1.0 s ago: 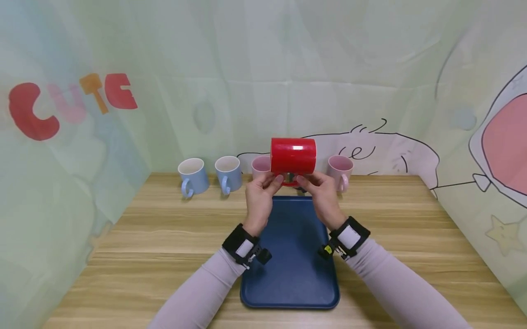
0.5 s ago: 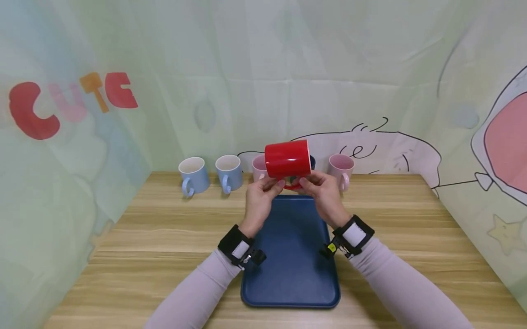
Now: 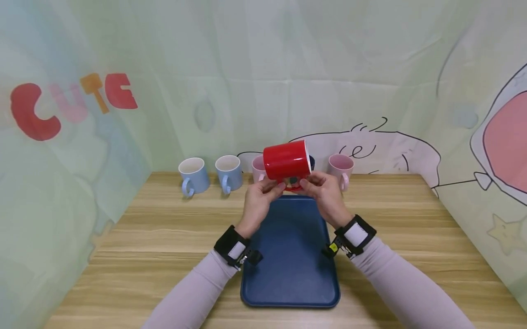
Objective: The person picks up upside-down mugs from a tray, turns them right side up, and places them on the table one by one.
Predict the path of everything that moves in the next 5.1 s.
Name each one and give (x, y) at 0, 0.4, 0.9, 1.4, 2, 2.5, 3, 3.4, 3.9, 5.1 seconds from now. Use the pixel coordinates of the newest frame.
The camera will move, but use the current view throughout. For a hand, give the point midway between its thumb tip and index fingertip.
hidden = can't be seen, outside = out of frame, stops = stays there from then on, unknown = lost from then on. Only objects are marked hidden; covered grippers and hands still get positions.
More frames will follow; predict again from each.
red mug with white interior: (287, 162) (291, 159) (305, 149) (320, 142) (342, 137) (366, 135) (381, 140) (388, 150) (383, 167) hidden
left hand: (273, 182) (266, 193) (256, 198) (247, 208) (243, 213) stops
right hand: (289, 176) (294, 175) (306, 167) (320, 160) (340, 155) (361, 152) (375, 155) (380, 164) (377, 179) unknown

